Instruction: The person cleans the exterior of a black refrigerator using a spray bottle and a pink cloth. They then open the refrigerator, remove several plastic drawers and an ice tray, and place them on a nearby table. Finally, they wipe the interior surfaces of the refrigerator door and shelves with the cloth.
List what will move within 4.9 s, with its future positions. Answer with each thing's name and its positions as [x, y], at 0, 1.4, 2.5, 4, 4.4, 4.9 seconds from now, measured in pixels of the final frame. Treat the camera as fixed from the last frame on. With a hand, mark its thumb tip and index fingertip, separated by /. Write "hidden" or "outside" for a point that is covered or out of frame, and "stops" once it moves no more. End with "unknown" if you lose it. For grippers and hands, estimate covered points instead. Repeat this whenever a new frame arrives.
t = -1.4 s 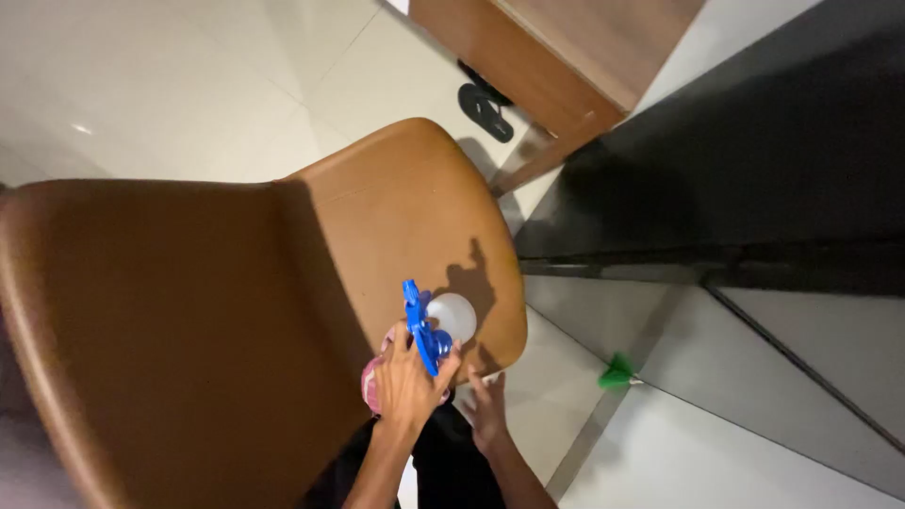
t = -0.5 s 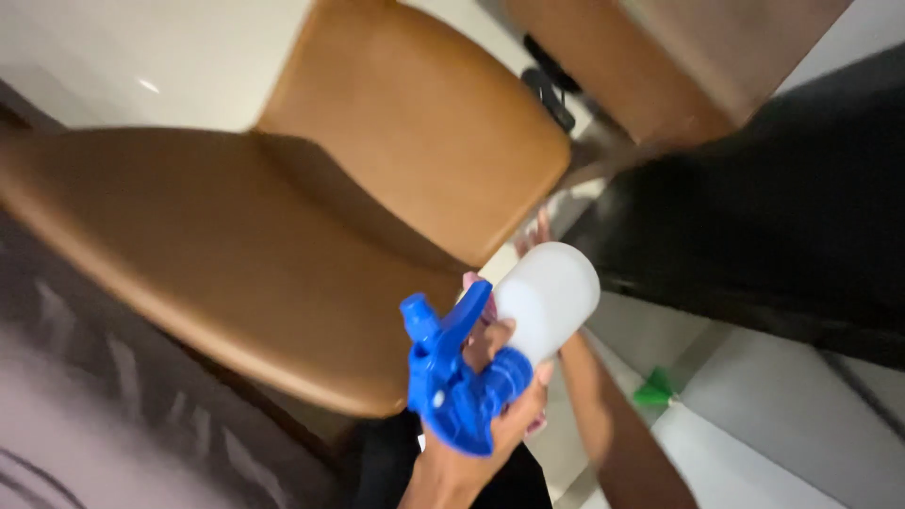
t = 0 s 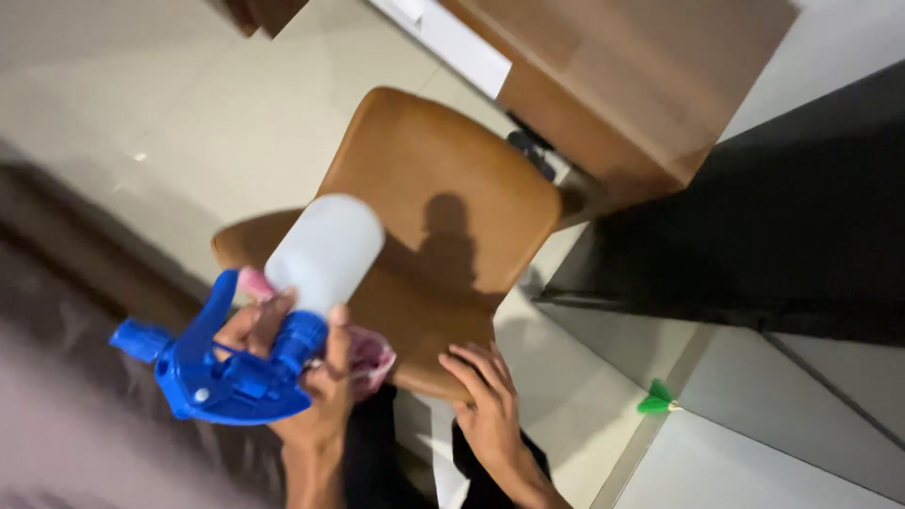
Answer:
white spray bottle with blue trigger: [307, 297] outside [808, 57] [856, 139] [846, 129] outside
pink striped cloth: [361, 358] outside [724, 105] [699, 135] [702, 128] [792, 152]
brown leather chair: [403, 247] outside [808, 5] stops
left hand: [344, 304]/[268, 301] outside [808, 85]/[803, 55] [692, 153]/[718, 108] [688, 147]/[714, 119] [816, 112]/[837, 118]
right hand: [457, 390]/[448, 347] [522, 81]/[528, 38] [710, 125]/[803, 85] [792, 173]/[888, 174] [818, 120]/[895, 129] outside

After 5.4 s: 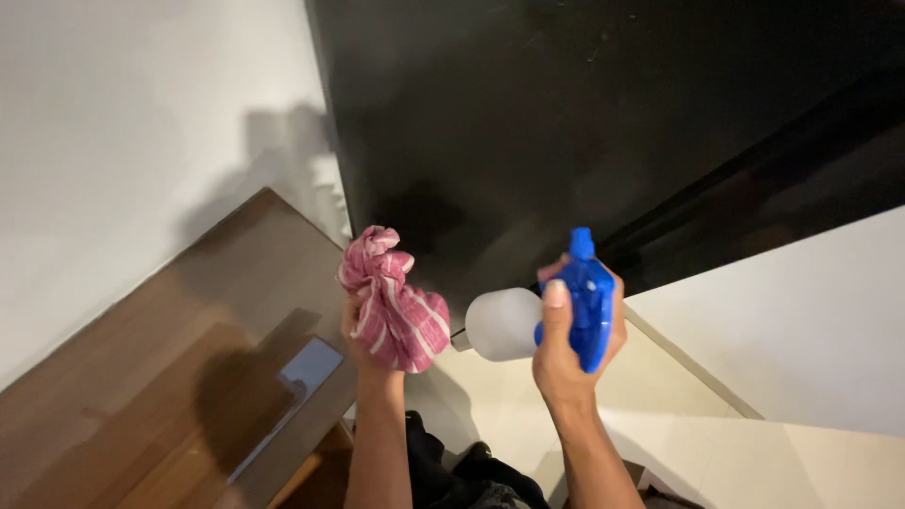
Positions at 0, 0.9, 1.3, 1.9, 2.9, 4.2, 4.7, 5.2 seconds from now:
white spray bottle with blue trigger: [529, 327] [465, 338] [455, 371] [483, 333] [566, 192] [556, 173] [560, 190] [616, 215]
pink striped cloth: [392, 303] [280, 289] [283, 288] [345, 271] outside outside outside outside
left hand: [362, 289]/[376, 252] [351, 315]/[291, 282] [331, 310]/[279, 284] [340, 260]/[319, 246] [548, 18]/outside outside outside outside
right hand: [561, 280]/[566, 272] [447, 311]/[456, 309] [459, 321]/[468, 320] [493, 300]/[492, 271] [591, 133]/[667, 8] [585, 144]/[621, 61] [580, 144]/[585, 108] [660, 183]/[707, 88]

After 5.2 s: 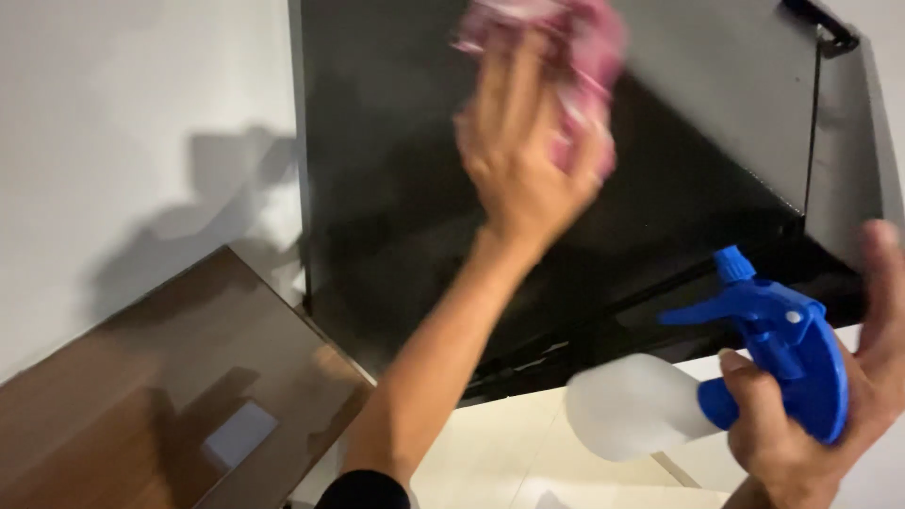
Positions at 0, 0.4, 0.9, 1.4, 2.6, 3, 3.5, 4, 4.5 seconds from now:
white spray bottle with blue trigger: [683, 404] [629, 402] [596, 431] [550, 449] [584, 449] [566, 446] [546, 458] [535, 468] [477, 485]
pink striped cloth: [566, 64] [505, 114] [424, 170] [568, 189] [417, 261] [431, 131] [476, 150] [507, 250] [430, 317]
left hand: [590, 108]/[559, 57] [537, 137]/[490, 93] [457, 190]/[416, 161] [582, 261]/[574, 207] [404, 250]/[371, 236] [444, 137]/[401, 110] [506, 176]/[473, 140] [535, 275]/[499, 240] [452, 328]/[426, 297]
right hand: [734, 370]/[799, 275] [663, 379]/[709, 326] [639, 408]/[707, 324] [594, 427]/[605, 373] [619, 431]/[649, 376] [594, 431]/[660, 362] [565, 444]/[606, 378] [553, 447]/[588, 387] [497, 462]/[524, 397]

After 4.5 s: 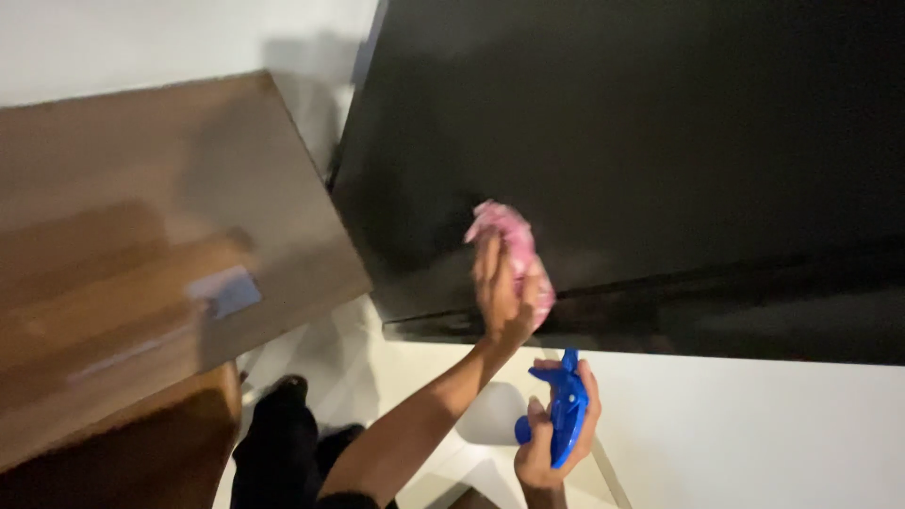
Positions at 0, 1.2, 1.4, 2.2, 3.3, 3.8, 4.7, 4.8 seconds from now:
white spray bottle with blue trigger: [509, 423] [479, 406] [495, 404] [543, 362] [553, 373] [507, 422] [494, 426] [492, 426]
pink striped cloth: [513, 252] [519, 246] [515, 183] [551, 2] [461, 142] [507, 229] [413, 268] [424, 274]
left hand: [534, 270]/[516, 230] [531, 281]/[528, 242] [517, 225]/[508, 192] [568, 6]/outside [467, 135]/[450, 105] [502, 255]/[502, 224] [412, 255]/[399, 240] [426, 270]/[414, 251]
right hand: [535, 410]/[585, 362] [493, 398]/[535, 347] [514, 400]/[570, 335] [580, 329]/[627, 258] [591, 345]/[638, 270] [533, 414]/[583, 356] [513, 411]/[546, 358] [511, 415]/[545, 360]

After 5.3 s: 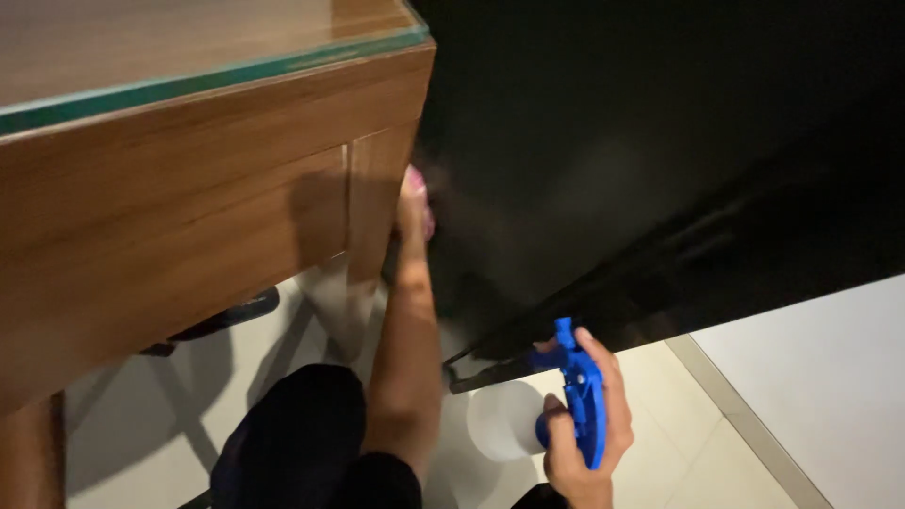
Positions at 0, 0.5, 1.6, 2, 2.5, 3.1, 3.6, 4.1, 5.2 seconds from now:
white spray bottle with blue trigger: [529, 426] [561, 469] outside outside outside outside outside outside outside
pink striped cloth: [421, 198] [502, 232] [656, 344] outside outside outside outside outside outside
left hand: [409, 174]/[413, 186] [510, 230]/[496, 208] [642, 366]/[634, 374] outside outside outside outside outside outside
right hand: [551, 407]/[579, 330] [590, 455]/[616, 367] outside outside outside outside outside outside outside

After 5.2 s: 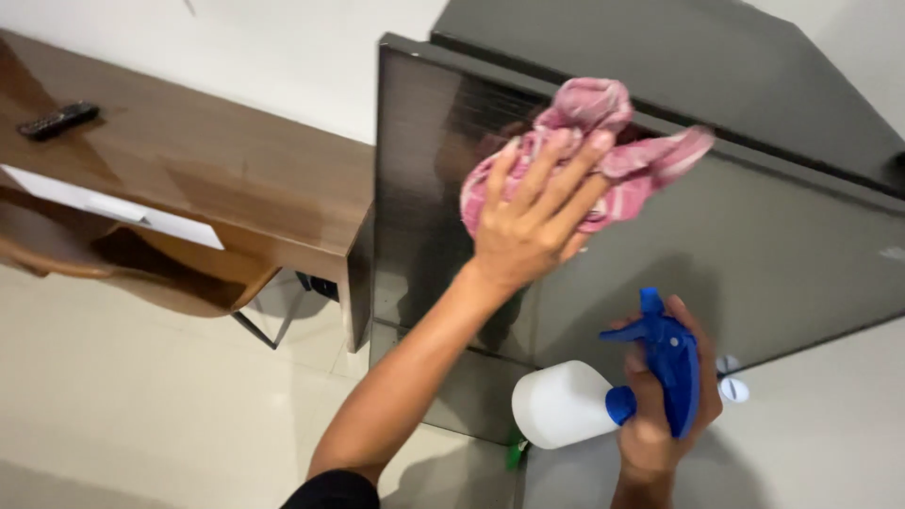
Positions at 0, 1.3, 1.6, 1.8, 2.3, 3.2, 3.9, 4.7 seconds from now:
white spray bottle with blue trigger: [591, 404] hidden hidden [778, 47] stops
pink striped cloth: [573, 163] [546, 113] [544, 115] [591, 136] [718, 183] [582, 161] [463, 181] [638, 276]
left hand: [594, 206]/[601, 163] [600, 149]/[601, 92] [607, 152]/[608, 98] [648, 163]/[656, 111] [793, 226]/[826, 172] [585, 217]/[590, 173] [479, 205]/[467, 170] [651, 332]/[682, 271]

